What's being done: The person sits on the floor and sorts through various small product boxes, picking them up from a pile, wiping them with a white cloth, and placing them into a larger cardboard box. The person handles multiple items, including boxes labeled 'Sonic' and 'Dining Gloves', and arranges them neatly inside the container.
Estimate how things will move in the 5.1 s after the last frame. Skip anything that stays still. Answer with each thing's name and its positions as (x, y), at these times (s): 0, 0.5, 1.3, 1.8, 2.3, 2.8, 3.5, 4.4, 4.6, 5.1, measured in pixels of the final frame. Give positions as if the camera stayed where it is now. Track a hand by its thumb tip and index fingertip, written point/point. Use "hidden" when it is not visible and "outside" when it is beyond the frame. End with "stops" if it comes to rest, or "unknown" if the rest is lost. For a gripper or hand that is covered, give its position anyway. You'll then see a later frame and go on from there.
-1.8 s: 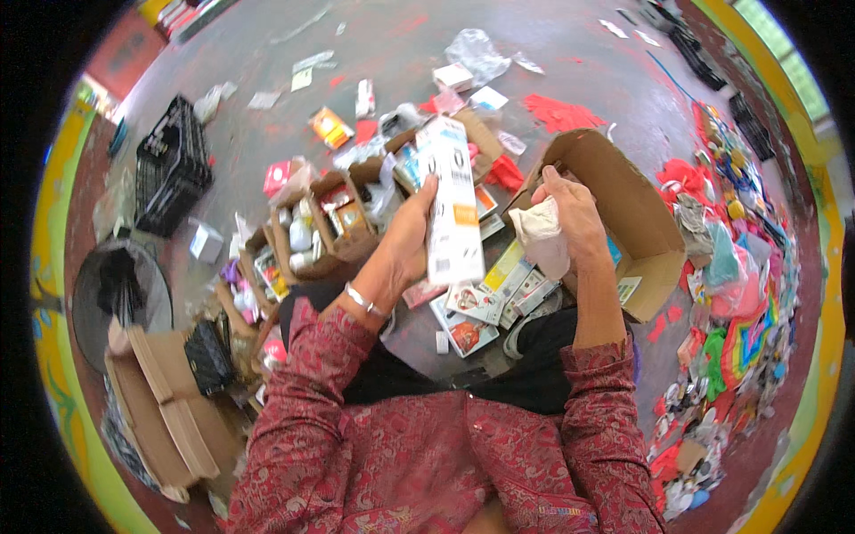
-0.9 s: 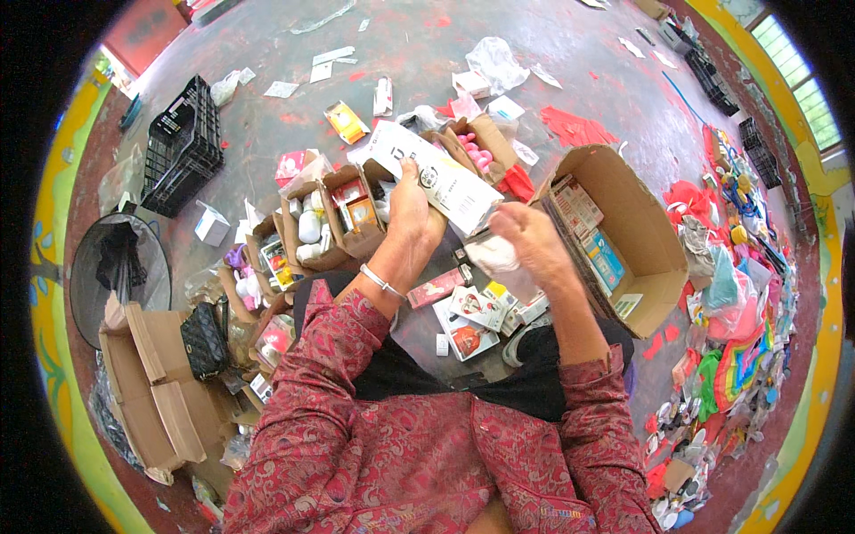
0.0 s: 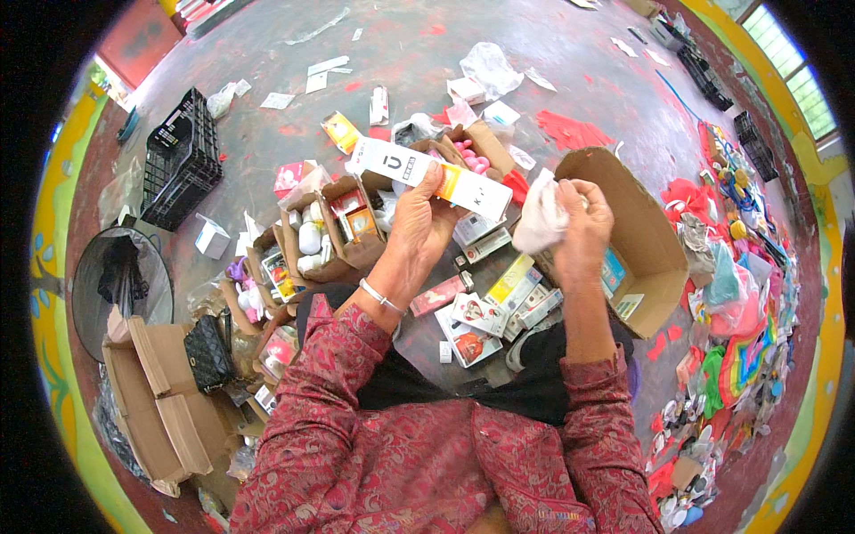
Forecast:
white box with orange band: (432, 178) (451, 173) (496, 237) (500, 233) (494, 219) (441, 171) (493, 248) (469, 201) stops
white cloth: (540, 214) (528, 237) (570, 191) (587, 216) (482, 237) (523, 243) (588, 191) (541, 277) (546, 250) (454, 292)
left hand: (437, 162)/(444, 154) (465, 181)/(461, 156) (473, 216)/(504, 225) (471, 202)/(514, 222) (484, 210)/(506, 220) (426, 158)/(467, 159) (465, 228)/(508, 238) (448, 184)/(493, 191) (441, 180)/(490, 185) (446, 181)/(504, 194)
right hand: (562, 185)/(560, 182) (531, 198)/(516, 201) (560, 174)/(568, 173) (608, 180)/(600, 185) (491, 232)/(498, 229) (537, 208)/(530, 214) (608, 169)/(612, 171) (543, 240)/(538, 239) (537, 255)/(541, 251) (435, 330)/(430, 319)

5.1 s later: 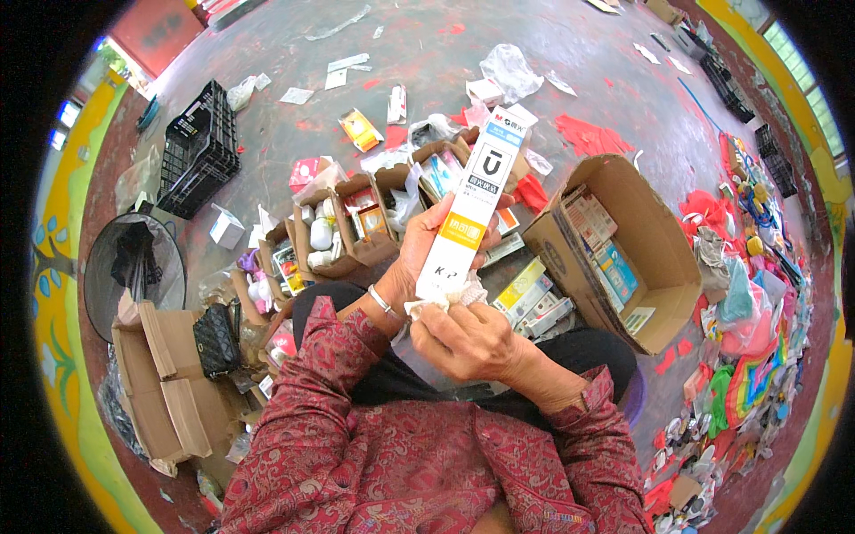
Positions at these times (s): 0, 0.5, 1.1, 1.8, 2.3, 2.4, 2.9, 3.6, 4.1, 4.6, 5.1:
white box with orange band: (474, 207) (471, 209) (473, 206) (436, 176) (440, 186) (436, 191) (432, 191) (465, 208) (555, 194) (631, 264) (623, 255)
white cloth: (452, 298) (456, 300) (454, 300) (537, 255) (510, 249) (507, 250) (508, 241) (512, 255) (567, 262) (657, 301) (644, 281)
left hand: (449, 185)/(510, 200) (446, 187)/(513, 206) (444, 190)/(499, 200) (438, 171)/(455, 156) (425, 162)/(458, 155) (427, 166)/(453, 160) (438, 191)/(463, 162) (448, 181)/(470, 183) (504, 183)/(526, 180) (505, 231)/(500, 227) (495, 249)/(490, 246)
right hand: (430, 335)/(426, 324) (425, 337)/(420, 332) (437, 326)/(431, 323) (540, 213)/(535, 210) (492, 246)/(506, 208) (494, 246)/(505, 209) (533, 212)/(521, 208) (507, 199)/(527, 199) (558, 237)/(569, 219) (637, 273)/(640, 269) (630, 260)/(630, 260)

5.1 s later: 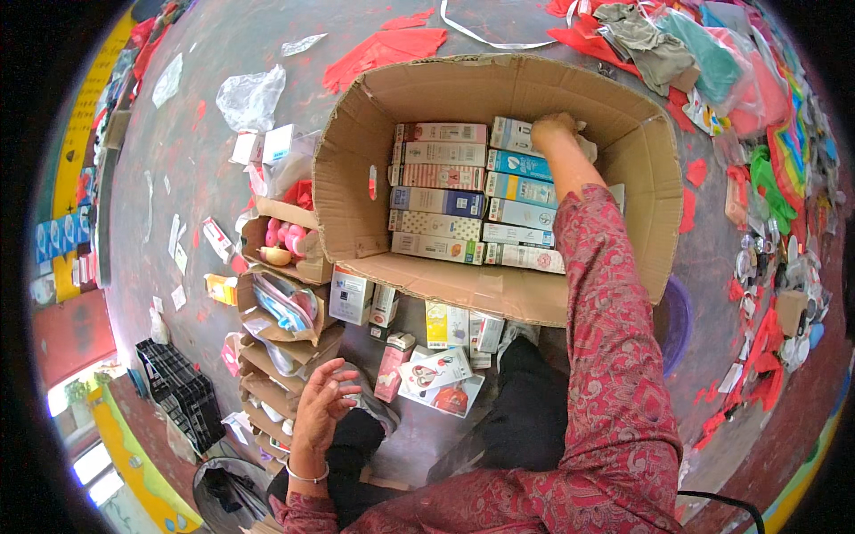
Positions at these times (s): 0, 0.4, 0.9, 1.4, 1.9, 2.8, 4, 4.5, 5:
white cloth: (585, 144) (581, 151) (554, 186) (556, 151) (521, 176) (508, 189) hidden (424, 304) (396, 365)
black and white A6 box: (383, 303) (383, 303) (383, 303) (383, 303) (383, 303) (383, 303) (383, 303) (386, 296) (328, 336)
left hand: (336, 380)/(340, 361) (342, 384)/(346, 364) (346, 384)/(352, 368) (353, 385)/(359, 372) (352, 387)/(359, 374) (278, 424)/(285, 392) (217, 445)/(216, 422) (236, 444)/(238, 422) (232, 437)/(232, 411)
right hand: (546, 136)/(547, 132) (541, 140)/(541, 134) (536, 148)/(535, 144) (524, 147)/(526, 146) (525, 148)/(530, 144) (463, 127)/(486, 151) (403, 324)/(394, 315) (392, 323)/(389, 320) (364, 338)/(361, 325)

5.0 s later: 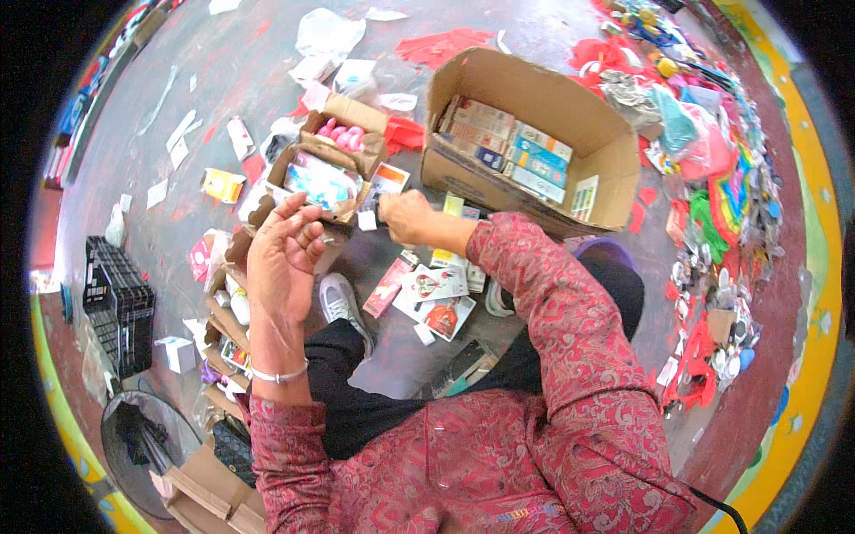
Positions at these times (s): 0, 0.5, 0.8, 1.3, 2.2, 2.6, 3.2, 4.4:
white cloth: (433, 237) (443, 251) (431, 256) (433, 257) (339, 330) (445, 148) (443, 182) (444, 204)
black and white A6 box: (371, 207) (379, 245) (372, 258) (372, 265) (348, 236) (378, 271) (356, 270) (355, 239)
left hand: (287, 218)/(298, 198) (324, 218)/(390, 219) (333, 232)/(397, 228) (336, 233)/(397, 237) (322, 229)/(364, 217) (337, 241)/(397, 245) (314, 239)/(382, 239) (333, 227)/(375, 210)
right hand: (394, 224)/(394, 214) (403, 196)/(386, 185) (388, 208)/(377, 198) (390, 217)/(379, 204) (353, 374)/(351, 359) (432, 95)/(445, 95) (425, 122)/(436, 144) (423, 138)/(437, 167)

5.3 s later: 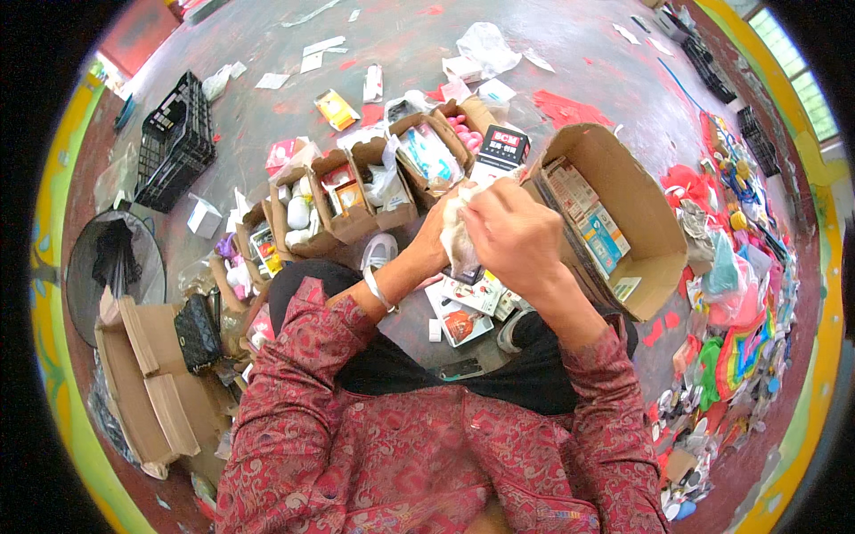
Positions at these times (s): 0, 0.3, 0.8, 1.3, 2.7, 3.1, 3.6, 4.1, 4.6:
white cloth: (460, 227) (566, 161) (522, 223) (598, 163) (486, 192) (568, 175) (457, 176) (513, 219) (504, 244)
black and white A6 box: (489, 180) (486, 218) (486, 195) (487, 197) (486, 213) (480, 196) (460, 185) (449, 152) (466, 159)
left hand: (484, 209)/(494, 196) (475, 196)/(481, 197) (450, 166)/(500, 190) (465, 171)/(503, 201) (493, 233)/(487, 188) (472, 184)/(474, 170) (447, 175)/(456, 158) (430, 153)/(434, 132) (420, 138)/(470, 138)
right hand: (485, 202)/(496, 201) (585, 133)/(592, 144) (517, 161)/(491, 168) (623, 138)/(609, 142) (501, 178)/(511, 177) (585, 145)/(583, 146) (456, 189)/(464, 189) (514, 179)/(510, 188) (478, 202)/(468, 207)

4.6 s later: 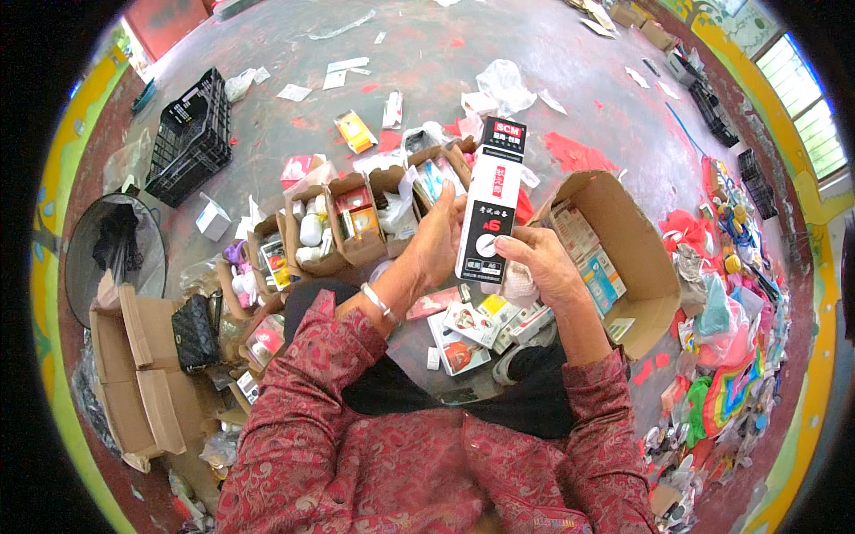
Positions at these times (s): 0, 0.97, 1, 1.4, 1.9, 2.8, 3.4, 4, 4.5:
white cloth: (518, 283) (585, 224) (581, 229) (575, 231) (532, 234) (571, 207) (546, 206) (542, 207) (531, 167)
black and white A6 box: (492, 200) (483, 226) (482, 228) (473, 220) (486, 226) (477, 212) (485, 236) (498, 229) (500, 257)
left hand: (452, 176)/(496, 180) (473, 192)/(523, 231) (469, 189)/(522, 228) (463, 190)/(514, 215) (463, 186)/(515, 208) (454, 184)/(496, 200) (480, 213)/(476, 232) (476, 206)/(517, 222) (492, 214)/(515, 233)
right hand: (499, 242)/(487, 245) (600, 190)/(598, 195) (601, 193)/(597, 200) (606, 191)/(594, 202) (573, 188)/(532, 187) (582, 208)/(567, 197) (571, 190)/(552, 184) (520, 211)/(520, 204) (521, 208)/(525, 183)

